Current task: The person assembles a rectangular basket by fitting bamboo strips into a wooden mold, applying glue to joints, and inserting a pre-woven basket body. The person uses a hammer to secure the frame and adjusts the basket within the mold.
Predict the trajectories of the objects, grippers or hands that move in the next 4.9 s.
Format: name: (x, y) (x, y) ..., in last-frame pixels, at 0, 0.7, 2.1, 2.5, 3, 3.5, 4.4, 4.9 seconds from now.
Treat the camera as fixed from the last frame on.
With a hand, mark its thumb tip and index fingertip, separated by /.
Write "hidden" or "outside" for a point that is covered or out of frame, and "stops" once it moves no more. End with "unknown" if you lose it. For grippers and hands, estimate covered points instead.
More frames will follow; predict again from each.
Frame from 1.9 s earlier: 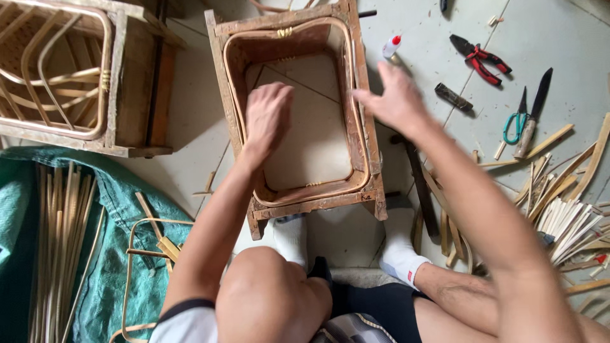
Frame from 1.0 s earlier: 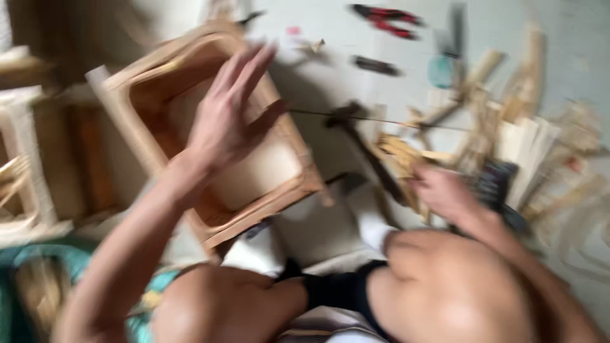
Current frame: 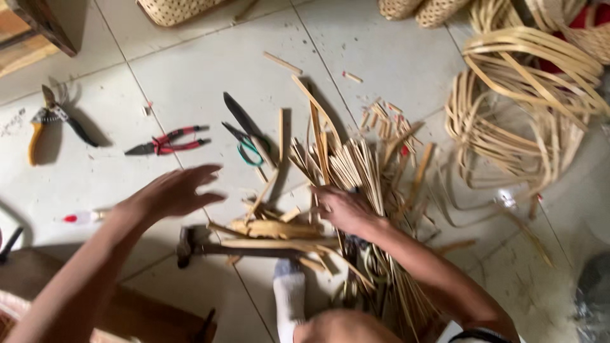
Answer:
rectangular wooden mold: (86, 310) (86, 310) (86, 310) (86, 310) (86, 310) (86, 310) (86, 310) (109, 327)
woven bamboo basket body band: (400, 8) (400, 8) (412, 36) (356, 74) outside outside outside outside
left hand: (223, 197)/(221, 164) (281, 122)/(272, 108) (288, 96)/(287, 93) (277, 157)/(264, 136) outside outside outside outside
right hand: (316, 205)/(312, 191) (339, 141)/(352, 131) (358, 135)/(351, 126) (284, 198)/(276, 191) (282, 127)/(302, 79) outside outside outside

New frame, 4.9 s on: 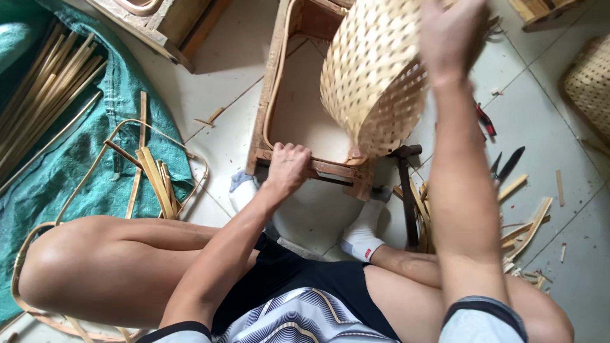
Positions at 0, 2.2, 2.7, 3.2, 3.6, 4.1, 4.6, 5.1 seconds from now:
rectangular wooden mold: (315, 95) (322, 105) (322, 105) (322, 105) (322, 105) (322, 105) (322, 105) (323, 95)
woven bamboo basket body band: (376, 76) (342, 113) (335, 100) (338, 110) (325, 102) (325, 98) (319, 100) (323, 96)
right hand: outside (348, 115)/(356, 129) (340, 100)/(345, 104) (351, 101)/(347, 108) (347, 95)/(348, 103) (331, 90)/(349, 107) (359, 111)/(359, 105) (356, 184)/(352, 149)

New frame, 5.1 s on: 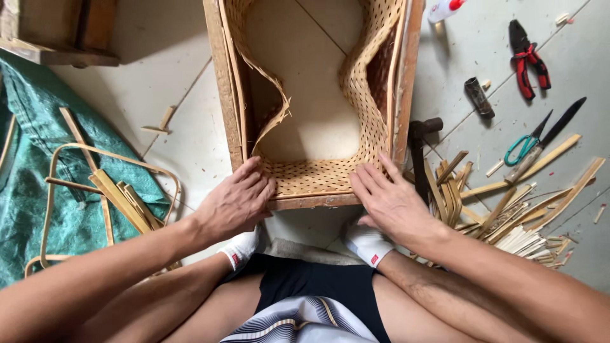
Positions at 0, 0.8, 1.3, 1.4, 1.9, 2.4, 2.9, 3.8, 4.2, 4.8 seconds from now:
rectangular wooden mold: (313, 91) (315, 87) (330, 85) stops
woven bamboo basket body band: (313, 93) (318, 87) (328, 75) (326, 81) (320, 88) (329, 92) (330, 88) (318, 86) stops
left hand: (271, 210)/(272, 176) (276, 207)/(276, 180) outside outside outside outside outside outside outside outside
right hand: (363, 207)/(356, 167) (357, 184)/(361, 178) (384, 84)/(389, 95) (382, 86)/(388, 96) (368, 92)/(385, 92) (361, 83)/(372, 96) (367, 85)/(370, 95) (363, 66)/(364, 77) (371, 71)/(367, 80) (277, 39)/(271, 38)

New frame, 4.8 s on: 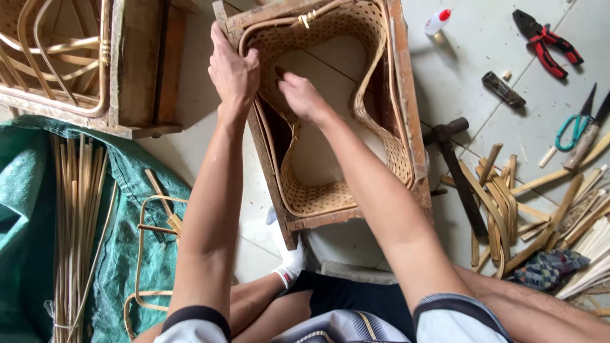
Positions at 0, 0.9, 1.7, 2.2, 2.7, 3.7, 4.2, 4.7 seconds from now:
woven bamboo basket body band: (326, 107) (318, 111) (323, 112) (321, 96) (326, 104) (319, 95) (325, 98) (324, 99)
left hand: (252, 49)/(214, 21) (284, 115)/(223, 87) (281, 105)/(230, 82) (354, 53)/(361, 43) (360, 54)/(356, 56) (242, 44)/(193, 3) (247, 43)/(194, 1) (241, 44)/(213, 15)
right hand: (281, 82)/(280, 83) (280, 116)/(267, 107) (299, 121)/(286, 118) outside (362, 20)/outside (274, 119)/(274, 114) (284, 120)/(279, 120) (297, 116)/(288, 127)

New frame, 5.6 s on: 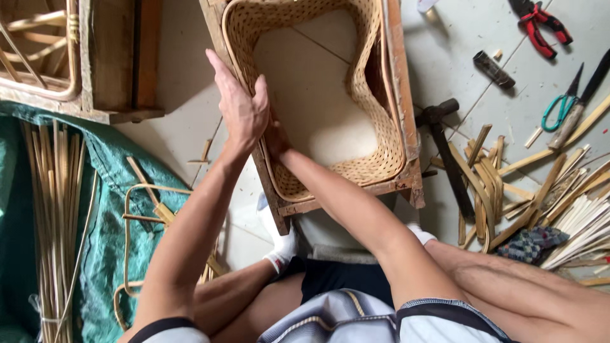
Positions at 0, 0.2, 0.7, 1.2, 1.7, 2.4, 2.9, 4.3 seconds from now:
rectangular wooden mold: (313, 93) (313, 98) (299, 96) (292, 89) (304, 96) (300, 92) (293, 80) (300, 110)
woven bamboo basket body band: (313, 93) (311, 99) (296, 95) (300, 91) (302, 96) (300, 92) (293, 77) (299, 110)
glue bottle with red cap: (427, 4) (427, 4) (427, 4) (427, 4) (427, 4) (427, 4) (427, 4) outside
left hand: (261, 84)/(202, 56) (265, 93)/(213, 63) (317, 57)/(317, 56) (348, 51)/(369, 50) (253, 69)/(189, 45) (252, 107)/(233, 101) (230, 77)/(215, 68) (356, 160)/(354, 135)
right hand: (263, 119)/(254, 112) (262, 112)/(255, 103) outside (325, 42)/(350, 20) (360, 84)/(398, 61) (365, 76)/(378, 65) (335, 109)/(362, 98) (389, 1)/outside

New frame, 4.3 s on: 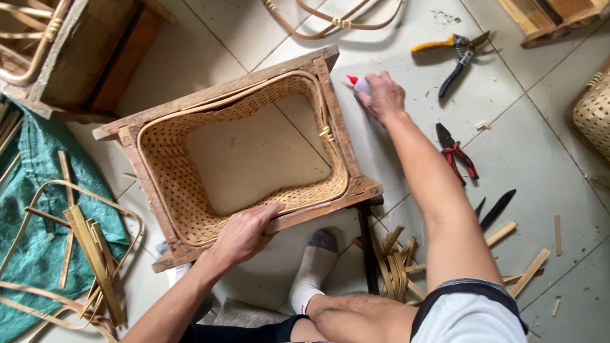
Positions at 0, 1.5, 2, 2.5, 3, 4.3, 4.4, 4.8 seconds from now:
rectangular wooden mold: (243, 157) (254, 155) (229, 172) stops
woven bamboo basket body band: (243, 157) (262, 152) (225, 165) (225, 165) (225, 165) (237, 172) stops
teal-handled scissors: (478, 208) (478, 208) (478, 208) (478, 208) (478, 208) (424, 213) (378, 191) (346, 174)
glue bottle with red cap: (360, 85) (406, 133) stops
left hand: (272, 230)/(279, 206) (352, 159)/(336, 121) (308, 137)/(311, 124) (329, 135)/(329, 134) (318, 156)/(315, 139) (314, 133)/(332, 127) (317, 133)/(334, 127) (320, 139)/(330, 131)
right hand: (357, 93)/(365, 79) (341, 118)/(356, 118) (409, 210)/(406, 201) (385, 243)/(385, 232) (428, 255)/(433, 247) (413, 212)/(417, 210) (369, 209)/(380, 207) (338, 180)/(361, 179)

